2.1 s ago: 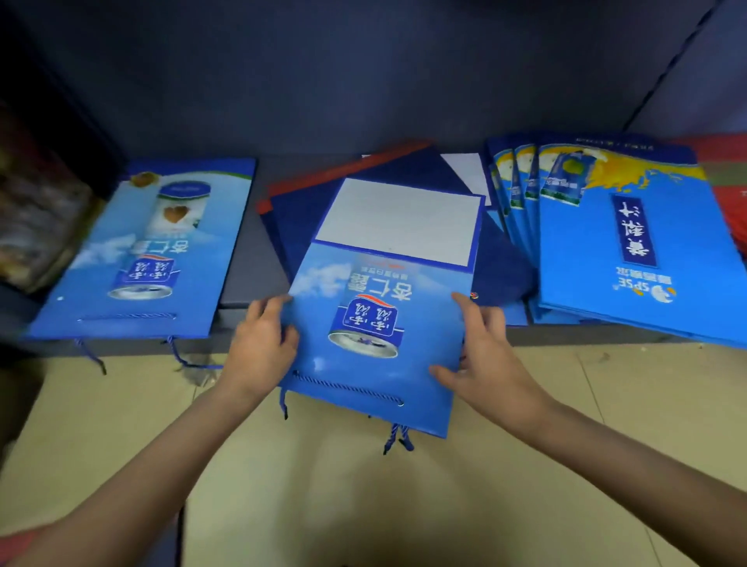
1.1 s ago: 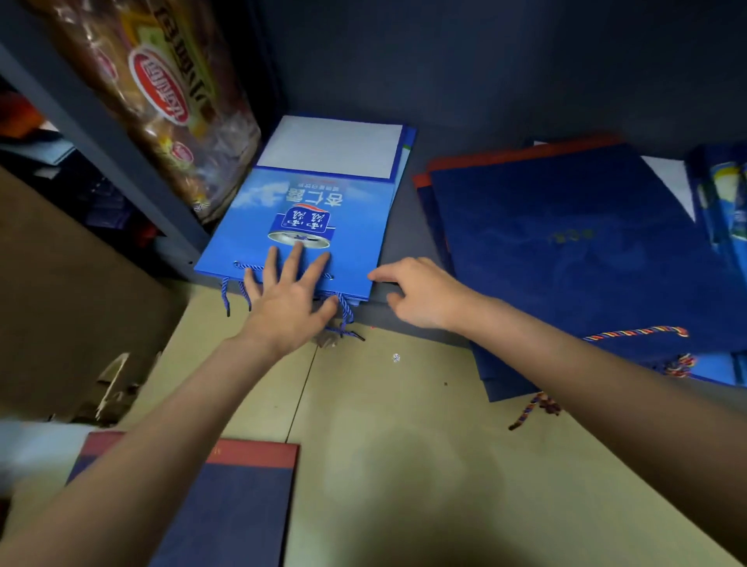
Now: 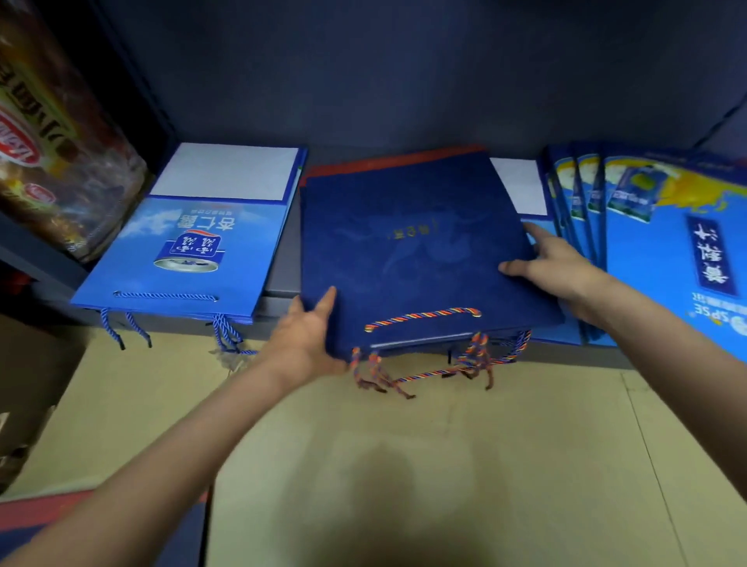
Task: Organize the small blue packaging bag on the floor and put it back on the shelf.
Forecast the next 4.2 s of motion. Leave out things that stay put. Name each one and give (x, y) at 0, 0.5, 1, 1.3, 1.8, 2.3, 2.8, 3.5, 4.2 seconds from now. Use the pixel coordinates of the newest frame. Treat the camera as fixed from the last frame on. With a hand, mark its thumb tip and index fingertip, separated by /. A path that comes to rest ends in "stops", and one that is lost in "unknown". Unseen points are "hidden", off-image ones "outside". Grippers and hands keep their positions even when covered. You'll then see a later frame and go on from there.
light blue almond drink bag: (201, 228) (201, 228) (201, 228) (201, 228) (201, 228) (201, 228) (193, 226) (195, 213) (213, 236)
light blue almond drink bag with portrait: (528, 210) (528, 210) (503, 248) (663, 165) (627, 179) (436, 272) (418, 232) (406, 228) (434, 209)
stack of navy bags with red trim: (420, 248) (380, 232) (387, 223) (406, 220) (275, 249) stops
left hand: (356, 360)/(334, 280) (309, 325)/(307, 263) (418, 318)/(435, 263) (445, 301)/(460, 263) (380, 233)/(381, 205) (349, 309)/(338, 285) (258, 310)/(221, 282) (175, 245)/(188, 208) (87, 324)/(109, 309)
right hand: (496, 264)/(500, 231) (504, 256)/(519, 235) (531, 277)/(560, 247) outside (662, 153)/(667, 82) (475, 339)/(511, 293) (480, 276)/(500, 215) (469, 266)/(494, 225) (524, 235)/(523, 188)

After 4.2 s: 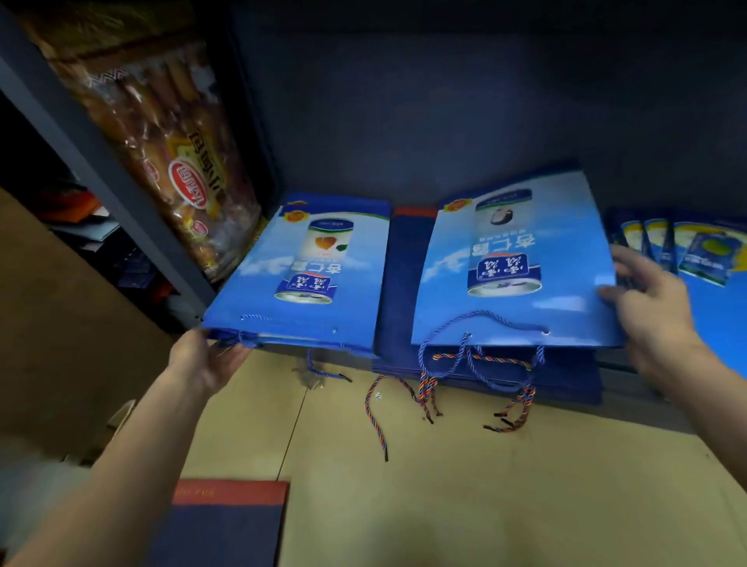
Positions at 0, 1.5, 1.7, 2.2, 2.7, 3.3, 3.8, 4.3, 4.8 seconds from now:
light blue almond drink bag with portrait: (514, 260) (312, 257) (310, 261) (307, 255) (291, 241) stops
left hand: (216, 331)/(229, 321) (282, 317)/(270, 283) (275, 319)/(267, 279) (308, 334)/(311, 273) (692, 417)/(721, 400) outside outside outside outside
right hand: (599, 288)/(598, 247) (336, 336)/(336, 288) (335, 335)/(330, 299) (371, 321)/(354, 295) outside outside unknown

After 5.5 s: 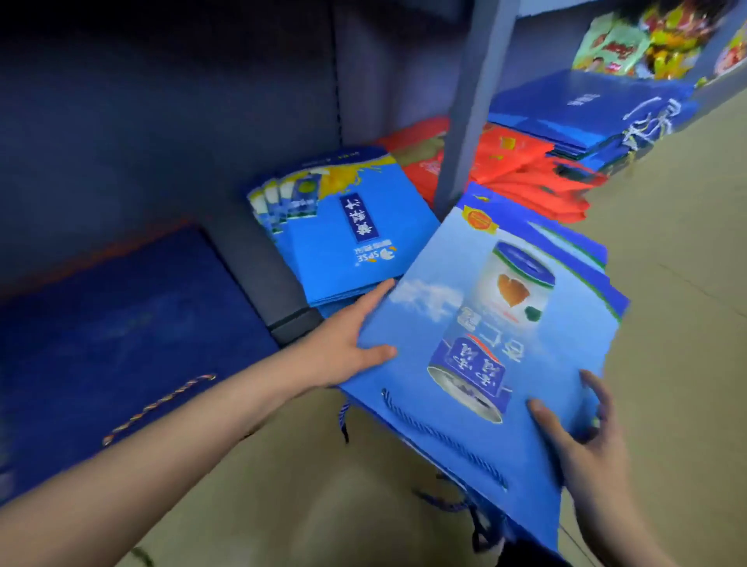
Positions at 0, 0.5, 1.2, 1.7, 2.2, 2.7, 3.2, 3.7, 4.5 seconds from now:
stack of light blue almond drink bags: (490, 345) (189, 402) outside outside outside outside outside outside outside
bright blue pear juice bag: (356, 222) (161, 240) (54, 287) (38, 305) (38, 305) (38, 305) (38, 305) (38, 305) (50, 300)
left hand: (393, 346)/(395, 280) (21, 461)/(41, 349) outside unknown
right hand: (520, 395)/(567, 364) (238, 502)/(298, 405) outside outside outside outside outside outside (75, 368)/(64, 324)

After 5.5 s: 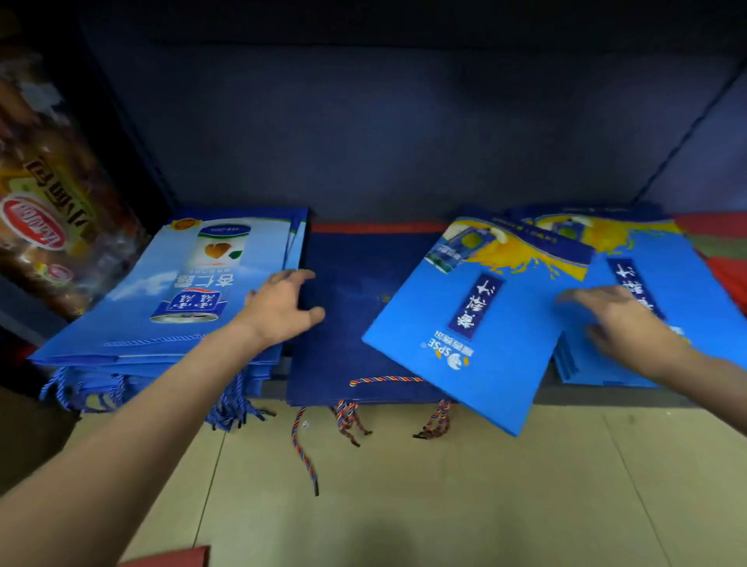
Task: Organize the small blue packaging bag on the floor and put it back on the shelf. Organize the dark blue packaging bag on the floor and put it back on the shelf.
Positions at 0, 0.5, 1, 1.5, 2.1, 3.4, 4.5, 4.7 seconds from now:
bright blue pear juice bag: (479, 310) (491, 303) (650, 294) (648, 288) (631, 283) stops
stack of bright blue pear juice bags: (642, 286) (642, 286) (642, 286) (644, 301) (625, 294) stops
navy bag with red trim: (169, 559) (169, 559) (169, 559) (169, 559) (169, 559) (169, 559) (243, 377) (361, 313)
left hand: (321, 308)/(311, 269) (437, 378)/(407, 299) (599, 385)/(578, 294) (610, 368)/(590, 298) (163, 475)/(173, 425) (200, 545)/(212, 478) (261, 263)/(259, 223) (301, 272)/(292, 209)
right hand: (602, 335)/(557, 308) (534, 351)/(555, 316) outside outside (278, 437)/(264, 407) (278, 480)/(249, 475) (309, 369)/(288, 346) (443, 272)/(434, 253)

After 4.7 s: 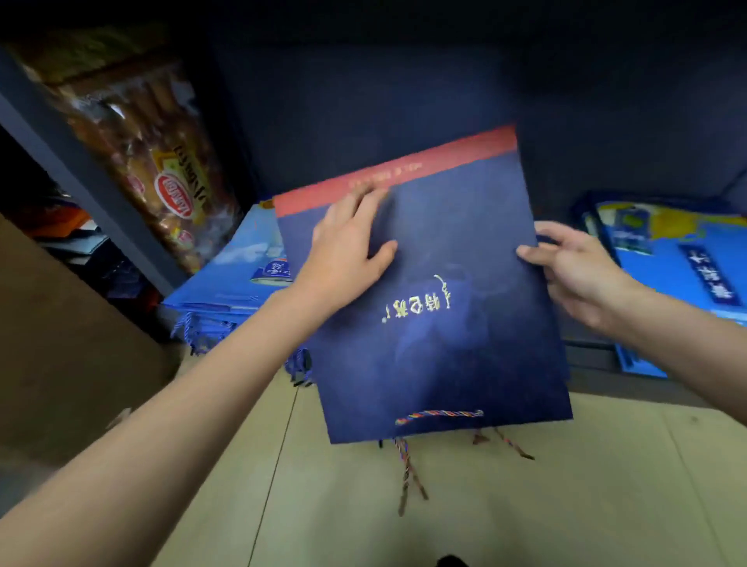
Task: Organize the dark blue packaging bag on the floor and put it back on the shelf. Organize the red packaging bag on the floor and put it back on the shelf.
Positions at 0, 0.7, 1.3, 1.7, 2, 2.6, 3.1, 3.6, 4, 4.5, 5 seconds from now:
navy bag with red trim: (426, 290) (481, 282) (453, 265) stops
left hand: (393, 242)/(384, 189) (427, 370)/(428, 319) (412, 342)/(422, 295) (431, 343)/(452, 287) (452, 350)/(459, 290) (712, 350)/(737, 321) outside outside outside outside outside
right hand: (515, 251)/(509, 232) (528, 387)/(529, 313) (545, 360)/(541, 303) (559, 341)/(559, 304) (553, 365)/(553, 317) outside outside outside outside outside outside

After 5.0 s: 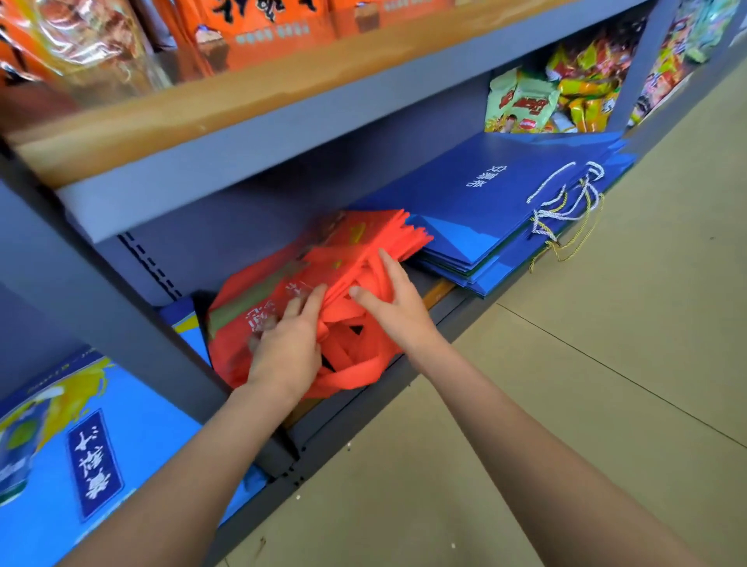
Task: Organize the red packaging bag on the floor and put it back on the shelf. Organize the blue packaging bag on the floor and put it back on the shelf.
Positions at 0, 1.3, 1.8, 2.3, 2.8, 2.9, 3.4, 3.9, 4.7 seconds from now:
bright blue pear juice bag: (93, 462) (93, 462) (93, 462) (93, 462) (82, 456) (69, 453) (45, 463) (87, 463) (36, 493)
stack of bright blue pear juice bags: (99, 468) (99, 468) (99, 468) (99, 468) (100, 475) (91, 480) (70, 494) (97, 476) (46, 509)
bunch of red tote bags: (315, 298) (320, 321) (319, 324) (336, 305) stops
left hand: (305, 339)/(317, 275) (364, 357)/(357, 308) (357, 348)/(354, 316) outside/(56, 540) outside/(25, 520) outside/(7, 512) outside/(1, 527) outside/(43, 534) outside
right hand: (346, 289)/(374, 250) (465, 297)/(489, 275) (445, 299)/(455, 259) (180, 471)/(154, 445) outside/(82, 505) outside/(73, 499) outside/(51, 515) outside/(101, 502) outside/(76, 510)

